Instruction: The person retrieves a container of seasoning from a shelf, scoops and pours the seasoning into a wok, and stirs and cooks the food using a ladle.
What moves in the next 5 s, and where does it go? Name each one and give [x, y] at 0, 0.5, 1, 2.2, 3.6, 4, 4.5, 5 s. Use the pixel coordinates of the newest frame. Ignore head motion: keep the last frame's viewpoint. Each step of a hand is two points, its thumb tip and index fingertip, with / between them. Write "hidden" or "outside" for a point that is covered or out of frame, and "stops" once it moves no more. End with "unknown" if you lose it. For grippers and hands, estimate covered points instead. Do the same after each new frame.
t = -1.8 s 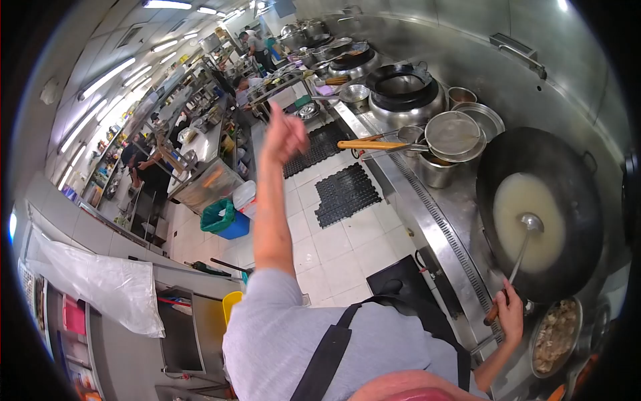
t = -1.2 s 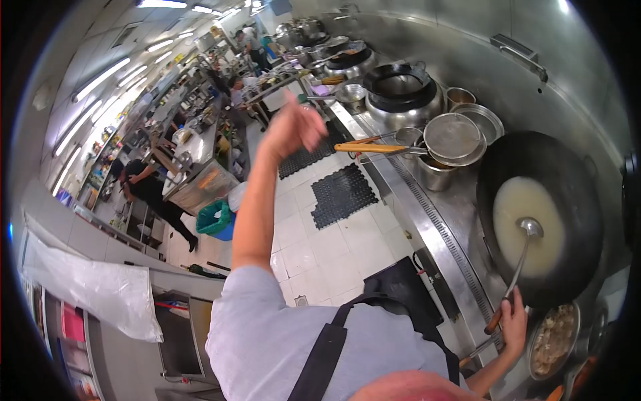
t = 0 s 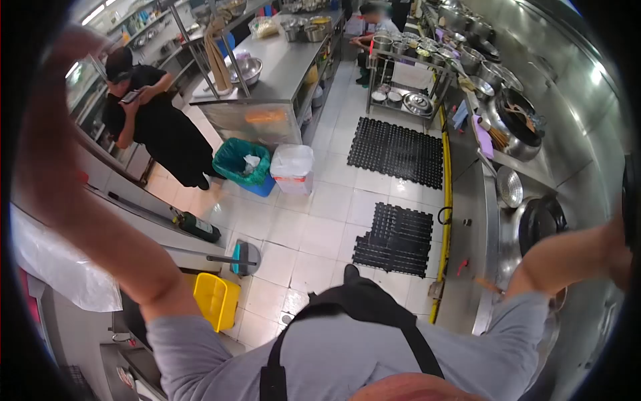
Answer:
left hand: [74, 126]/[72, 73] outside outside outside/[265, 2] outside outside [269, 2]/[263, 3] [263, 15]/[257, 13]
right hand: [603, 181]/[604, 131] outside outside outside outside outside outside outside

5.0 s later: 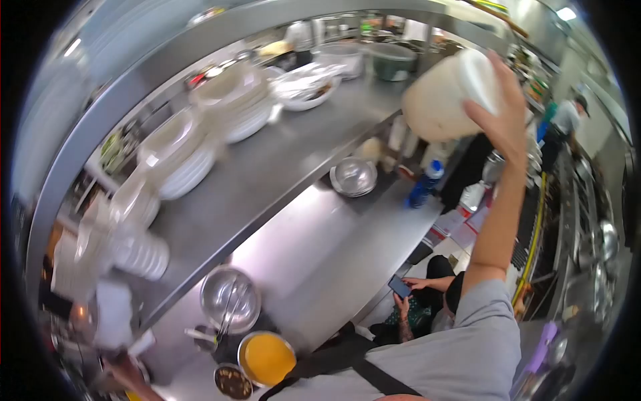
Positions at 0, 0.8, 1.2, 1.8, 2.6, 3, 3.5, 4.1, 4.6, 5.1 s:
white plastic seasoning jar: [449, 98] outside outside hidden hidden hidden hidden hidden hidden hidden
round white jar lid: [481, 82] outside outside hidden hidden hidden hidden hidden hidden hidden
right hand: [468, 102]/[491, 52] outside/[123, 389] unknown

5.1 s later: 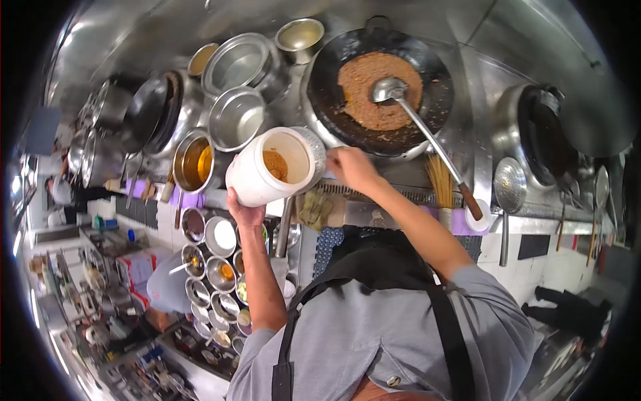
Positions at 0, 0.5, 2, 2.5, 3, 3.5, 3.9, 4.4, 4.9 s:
white plastic seasoning jar: [269, 167] [324, 74] [340, 65] [340, 65] [339, 66] [343, 68] [344, 73] stops
small cream plastic spoon: [316, 147] [298, 163] stops
steel ladle with wooden handle: [427, 135] [424, 134] [421, 147] [421, 145] [421, 148] [424, 152] [426, 155] stops
left hand: [228, 190]/[240, 161] [287, 76]/[287, 55] [319, 60]/[308, 37] [319, 60]/[307, 38] [319, 63]/[305, 40] [319, 65]/[306, 43] [321, 71]/[308, 48] [324, 69]/[311, 46] [320, 75]/[309, 52]
right hand: [330, 165]/[333, 160] [438, 186]/[442, 163] [436, 179]/[423, 165] [436, 181]/[425, 167] [435, 185]/[425, 172] [436, 189]/[424, 174] [437, 191]/[426, 177] [437, 194]/[424, 178] [433, 199]/[422, 184]

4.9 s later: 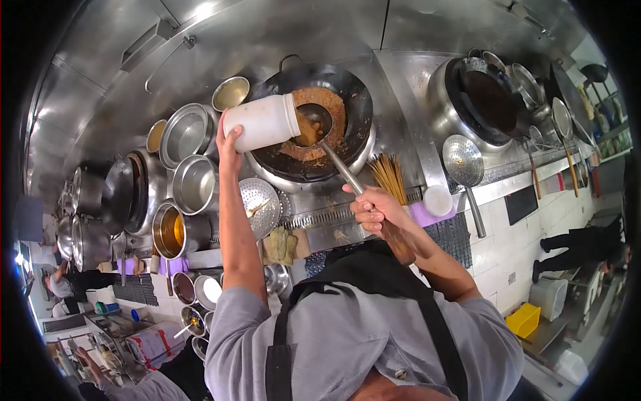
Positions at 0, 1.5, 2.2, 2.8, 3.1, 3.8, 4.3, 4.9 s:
white plastic seasoning jar: [260, 122] [226, 237] [278, 301] [270, 324] [260, 334] [326, 391] outside outside
round white jar lid: [438, 200] [431, 200] [308, 234] [244, 295] [235, 309] [295, 384] outside outside
small cream plastic spoon: [257, 210] [257, 210] [257, 210] [244, 218] [253, 205] [323, 393] outside hidden
steel ladle with wooden handle: [344, 169] [336, 159] [336, 159] [336, 159] [336, 159] [336, 159] hidden hidden
left hand: [240, 130]/[230, 112] [215, 251]/[235, 222] [258, 292]/[266, 268] [247, 329]/[250, 306] [243, 346]/[243, 324] [322, 400]/[308, 386] outside outside
right hand: [359, 201]/[347, 192] [424, 206]/[438, 175] [334, 240]/[303, 207] [255, 221]/[250, 214] [260, 206]/[260, 202] [281, 393]/[267, 395] outside outside

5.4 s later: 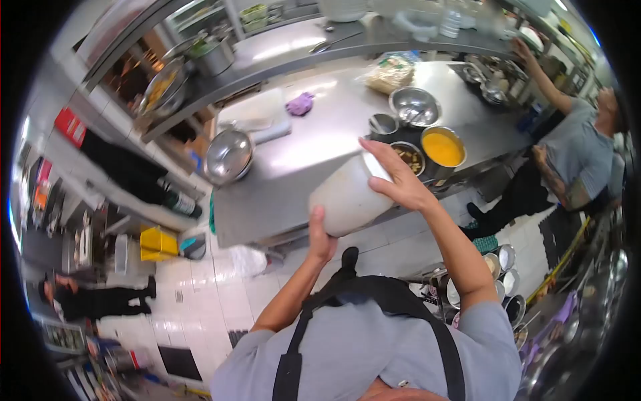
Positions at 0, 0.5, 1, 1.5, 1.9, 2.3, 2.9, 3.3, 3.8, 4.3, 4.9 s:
white plastic seasoning jar: [349, 195] [386, 118] [496, 65] [553, 50] [553, 60] [547, 63] [548, 53] hidden hidden hidden hidden
round white jar lid: [377, 170] [421, 93] [519, 71] [561, 56] [560, 56] [549, 58] [550, 48] hidden hidden hidden hidden
left hand: [315, 206]/[330, 192] [348, 127]/[356, 125] [476, 94]/[470, 47] [456, 72]/[462, 57] [456, 71]/[458, 57] [459, 72]/[456, 59] [471, 78]/[472, 60] [407, 177]/[390, 165] [320, 321]/[300, 322] [339, 371]/[335, 381] [399, 398]/outside
right hand: [372, 186]/[365, 143] [408, 121]/[407, 86] [517, 85]/[510, 71] [551, 52]/[569, 57] [551, 55]/[563, 54] [544, 60]/[550, 55] [532, 52]/[534, 49] [453, 93]/[447, 89] [298, 223]/[285, 226] [238, 342]/[236, 347] outside

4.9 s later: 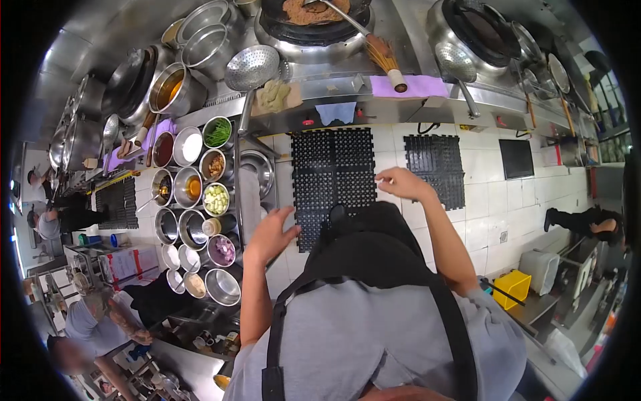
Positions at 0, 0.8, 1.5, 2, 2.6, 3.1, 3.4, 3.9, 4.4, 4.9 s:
steel ladle with wooden handle: [349, 18] [349, 18] [349, 18] [349, 18] [349, 18] [349, 18] [349, 18] [350, 14] [346, 2] [340, 10]
left hand: [297, 229]/[291, 210] [347, 117]/[340, 99] [310, 46]/[295, 40] [254, 32]/[254, 33] [246, 33]/[244, 35] [239, 29]/[242, 30] [248, 23]/[246, 25] [257, 50]/[250, 49] [251, 70]/[243, 65] [248, 77]/[243, 73]
right hand: [382, 187]/[379, 180] [406, 70]/[406, 73] [427, 53]/[426, 52] [398, 26]/[398, 25] [207, 21]/[208, 20] [232, 19]/[232, 20] [239, 11]/[236, 10] [373, 34]/[374, 23] [359, 16]/[356, 14] [374, 27]/[362, 12]

